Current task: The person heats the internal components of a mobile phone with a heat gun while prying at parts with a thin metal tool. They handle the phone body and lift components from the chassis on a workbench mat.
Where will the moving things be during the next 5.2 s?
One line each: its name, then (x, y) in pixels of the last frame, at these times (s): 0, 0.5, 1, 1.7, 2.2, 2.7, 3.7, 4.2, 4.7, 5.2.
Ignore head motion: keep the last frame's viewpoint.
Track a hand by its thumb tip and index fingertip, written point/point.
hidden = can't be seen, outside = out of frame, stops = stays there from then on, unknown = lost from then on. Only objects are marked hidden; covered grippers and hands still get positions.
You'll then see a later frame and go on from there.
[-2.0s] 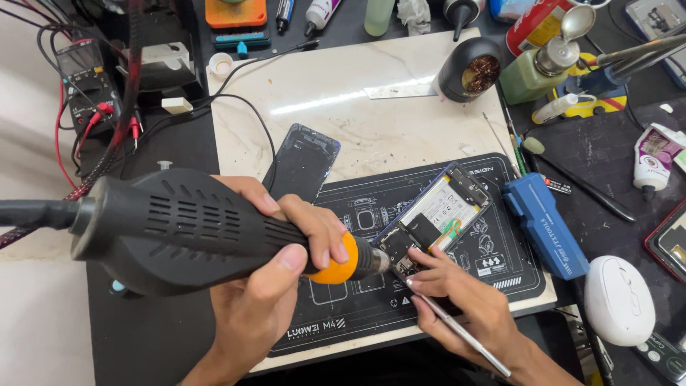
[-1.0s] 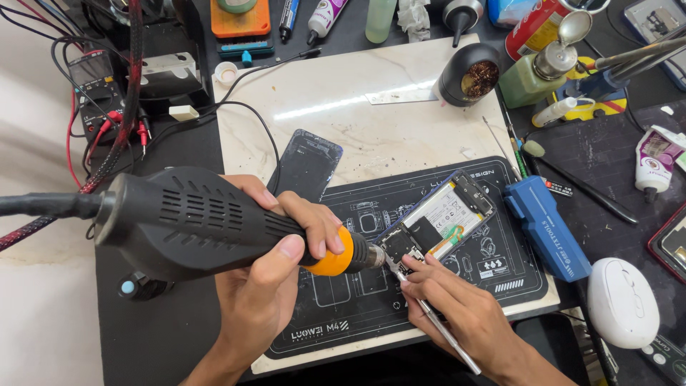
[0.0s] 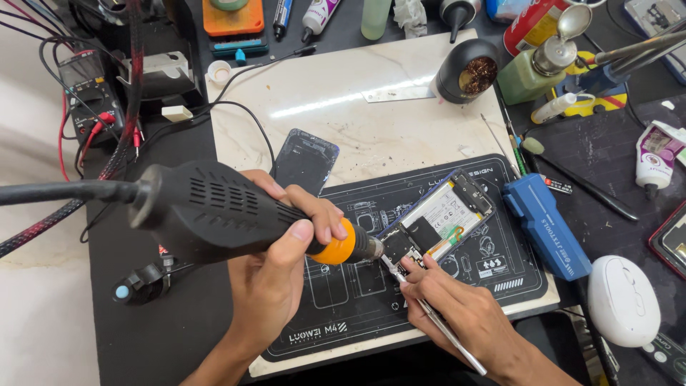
black heat gun with orange collar: (252, 220) (247, 218) (233, 217) (150, 217) (234, 211) (219, 211) (196, 216) (213, 217) (234, 221) (240, 222)
thin silver precision knife: (434, 316) (433, 313) (435, 314) (432, 313) (432, 312) (447, 306) (461, 314) (444, 305) (446, 309) (445, 312)
left hand: (304, 223)/(283, 190) (303, 224)/(281, 189) (293, 224)/(270, 189) (237, 223)/(205, 181) (294, 218)/(272, 183) (279, 218)/(255, 180) (261, 219)/(235, 184) (278, 224)/(251, 185) (295, 228)/(272, 194) (302, 229)/(279, 195)
right hand: (409, 303)/(409, 284) (409, 298)/(409, 280) (409, 301)/(411, 290) (407, 293)/(406, 278) (407, 294)/(405, 280) (423, 299)/(421, 286) (432, 307)/(430, 302) (421, 293)/(424, 282) (421, 301)/(429, 294) (421, 301)/(426, 294)

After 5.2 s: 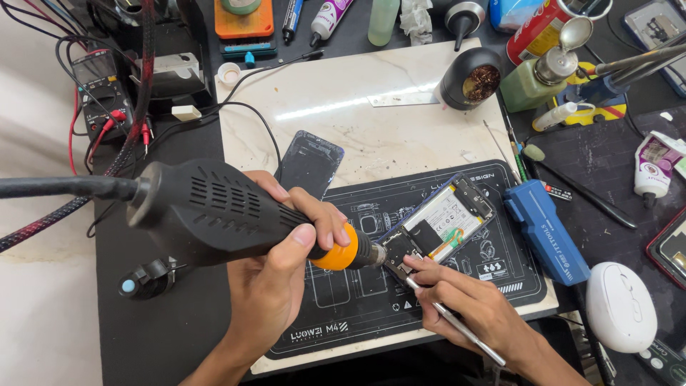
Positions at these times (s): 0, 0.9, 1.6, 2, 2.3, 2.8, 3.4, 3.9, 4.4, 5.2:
black heat gun with orange collar: (247, 221) (228, 212) (235, 215) (246, 210) (239, 211) (242, 208) (231, 205) (240, 202) (182, 202) (232, 204)
thin silver precision knife: (447, 314) (440, 305) (449, 293) (453, 294) (448, 293) (437, 302) (435, 302) (434, 303) (439, 305) (431, 304)
left hand: (307, 229)/(286, 195) (287, 221)/(266, 187) (296, 224)/(274, 189) (302, 226)/(286, 188) (297, 224)/(282, 185) (299, 217)/(284, 182) (287, 215)/(271, 178) (293, 211)/(275, 173) (243, 209)/(221, 169) (286, 215)/(268, 178)
right hand: (423, 303)/(429, 296) (421, 295)/(424, 284) (430, 294)/(434, 287) (431, 295)/(435, 288) (428, 296)/(425, 287) (418, 296)/(415, 285) (421, 296)/(419, 289) (417, 296)/(415, 287) (421, 295)/(418, 289) (415, 297)/(409, 288)

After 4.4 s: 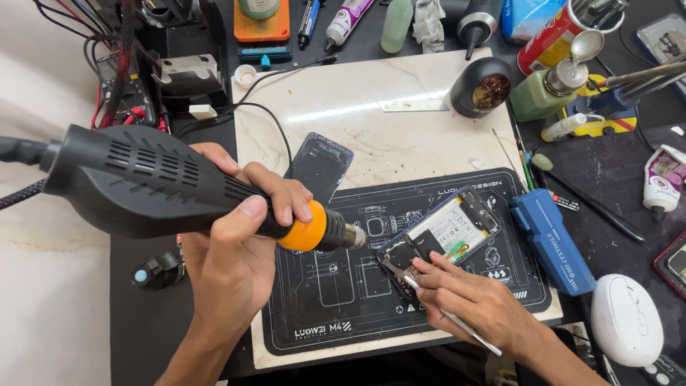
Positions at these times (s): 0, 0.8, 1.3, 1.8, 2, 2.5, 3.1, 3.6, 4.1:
black heat gun with orange collar: (198, 194) (245, 199) (232, 197) (243, 194) (246, 195) (243, 197) (206, 196) (138, 202) (144, 196)
thin silver precision knife: (443, 309) (435, 307) (433, 308) stops
left hand: (256, 204)/(237, 165) (296, 212)/(280, 175) (289, 209)/(272, 172) (298, 208)/(282, 173) (297, 209)/(284, 173) (297, 208)/(281, 172) (267, 206)/(248, 172) (227, 202)/(198, 170) (226, 202)/(195, 169)
right hand: (425, 299)/(422, 292) (419, 300)/(413, 291) (420, 301)/(415, 292) (411, 302)/(409, 290) (411, 300)/(412, 293) (413, 304)/(412, 292) (409, 304)/(410, 289) (412, 302)/(412, 289) (412, 299)/(409, 283)

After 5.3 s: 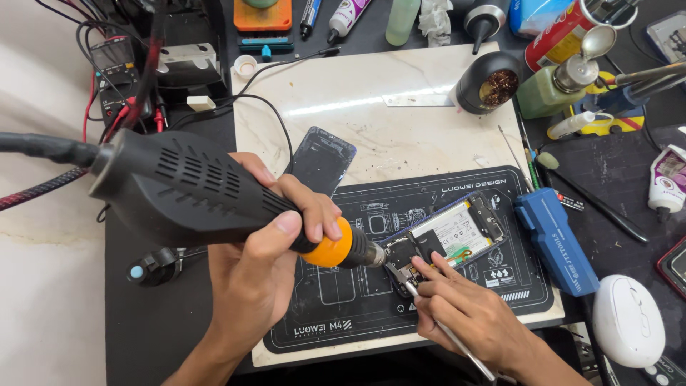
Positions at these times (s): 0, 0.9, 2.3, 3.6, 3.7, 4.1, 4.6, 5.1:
black heat gun with orange collar: (225, 202) (218, 204) (76, 117) outside stops
opened phone with exposed battery: (442, 239) (442, 239) (442, 239) (445, 254) (449, 250) (394, 282) (399, 277) (397, 274)
thin silver precision knife: (439, 322) (432, 314) (444, 321) (476, 244) (474, 245) (491, 296) (465, 302) (464, 299)
left hand: (289, 218)/(272, 175) (280, 218)/(262, 171) (73, 117)/(95, 102) outside (216, 77)/(145, 23) (439, 328)/(391, 255) (431, 316)/(384, 255) (428, 311)/(386, 255)
right hand: (422, 302)/(424, 302) (416, 303)/(419, 297) (427, 307)/(427, 300) (442, 284)/(461, 238) (434, 280)/(464, 243) (467, 284)/(463, 276) (449, 300)/(455, 280) (448, 299)/(454, 274)

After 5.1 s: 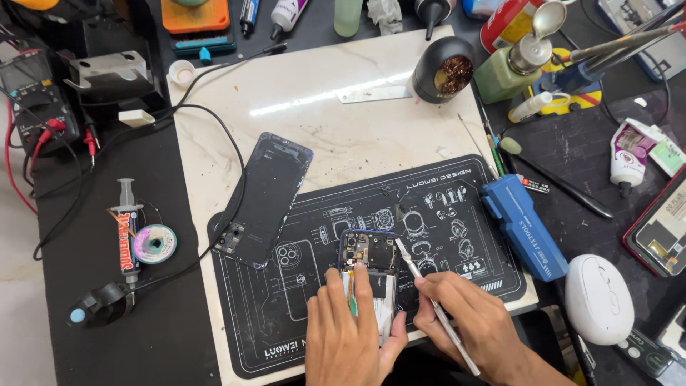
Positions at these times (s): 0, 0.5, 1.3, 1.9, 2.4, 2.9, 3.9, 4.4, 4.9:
opened phone with exposed battery: (367, 287) (360, 285) (346, 275) (344, 277) (344, 277) (344, 277) (351, 285) (351, 274) (356, 272)
thin silver precision knife: (436, 307) (449, 301) (451, 310) (449, 313) (442, 304) (441, 288) (484, 235) (465, 295) (444, 306)
left hand: (402, 319)/(355, 267) (391, 323)/(362, 269) (358, 320)/(352, 260) (358, 323)/(352, 262) (357, 321)/(348, 261) (356, 325)/(344, 259) (360, 330)/(343, 250) (372, 314)/(345, 243) (372, 313)/(345, 243)
right hand: (421, 307)/(424, 282) (432, 298)/(431, 278) (433, 303)/(435, 290) (432, 305)/(436, 298) (424, 302)/(432, 293) (427, 284)/(425, 267) (484, 244)/(463, 219) (438, 274)/(453, 259) (417, 287)/(428, 276)

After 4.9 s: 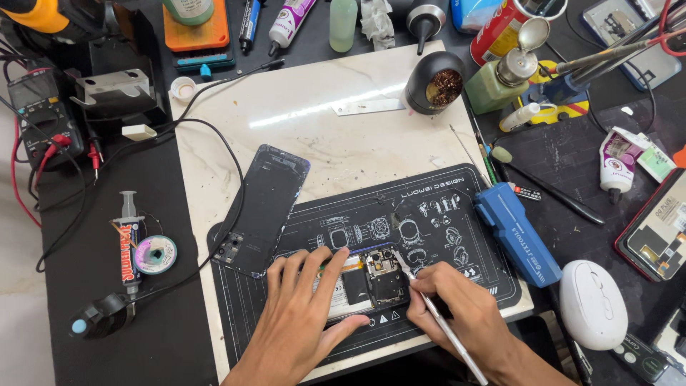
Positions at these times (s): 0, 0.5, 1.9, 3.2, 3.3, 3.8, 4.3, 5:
thin silver precision knife: (437, 316) (441, 315) (446, 304) (477, 309) (479, 323) (466, 351) (453, 353) (490, 295)
left hand: (366, 323)/(339, 254) (367, 323)/(342, 254) (337, 326)/(318, 257) (327, 321)/(333, 254) (328, 322)/(332, 249) (404, 346)/(338, 247) (396, 333)/(339, 245) (379, 345)/(343, 243)
right hand: (411, 297)/(421, 286) (411, 294)/(418, 279) (413, 286)/(424, 275) (435, 285)/(438, 273) (432, 293)/(436, 284) (423, 314)/(435, 305) (417, 314)/(430, 303) (451, 276)/(455, 261)

